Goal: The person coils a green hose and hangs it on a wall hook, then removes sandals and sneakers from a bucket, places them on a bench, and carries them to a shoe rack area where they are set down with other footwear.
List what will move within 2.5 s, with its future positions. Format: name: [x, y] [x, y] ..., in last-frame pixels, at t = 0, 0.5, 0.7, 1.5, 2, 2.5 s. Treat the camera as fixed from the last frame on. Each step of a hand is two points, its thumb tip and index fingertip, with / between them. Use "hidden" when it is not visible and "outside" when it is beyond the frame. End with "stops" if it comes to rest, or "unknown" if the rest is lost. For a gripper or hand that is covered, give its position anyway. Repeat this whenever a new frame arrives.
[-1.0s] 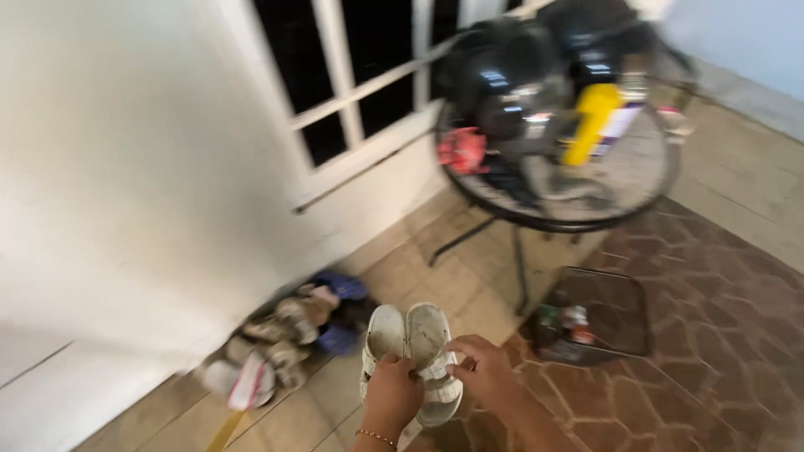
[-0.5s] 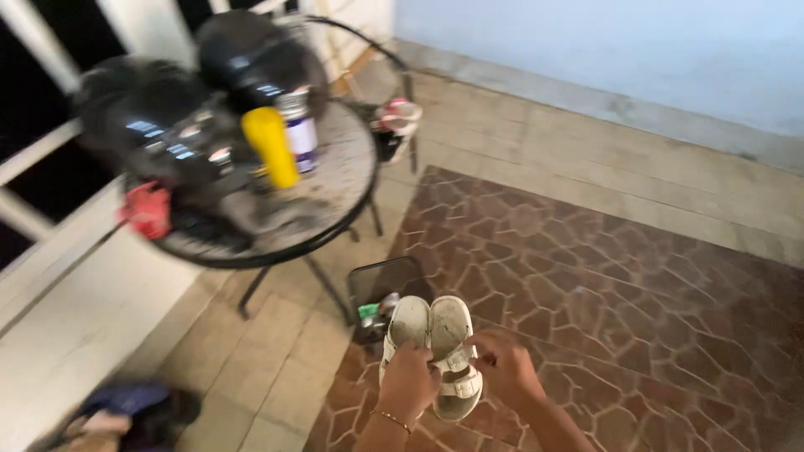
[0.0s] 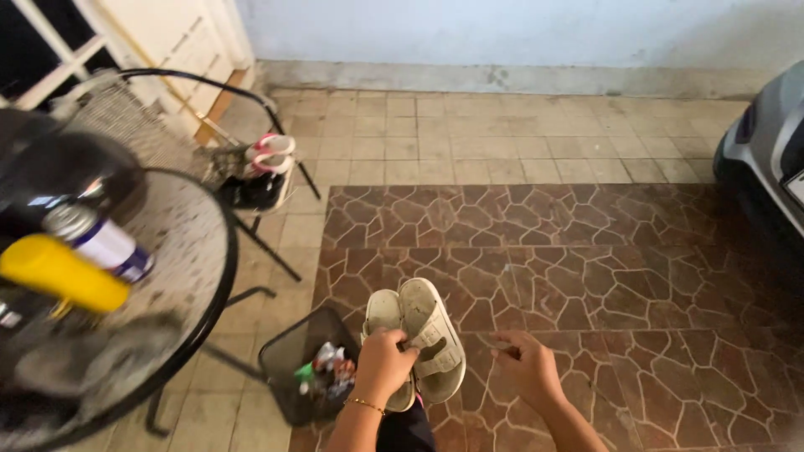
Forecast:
pair of off-white sandals: [413, 342] [415, 206] [407, 183] [326, 151] [270, 129] [235, 143]
left hand: [415, 349]/[403, 349] [419, 208]/[409, 212] [408, 189]/[396, 188] [335, 153]/[339, 152] [276, 139]/[275, 136] [248, 168]/[238, 173]
right hand: [495, 352]/[492, 336] [485, 217]/[485, 213] [471, 181]/[469, 179] [348, 141]/[326, 147] [279, 136]/[272, 144] [240, 143]/[241, 149]

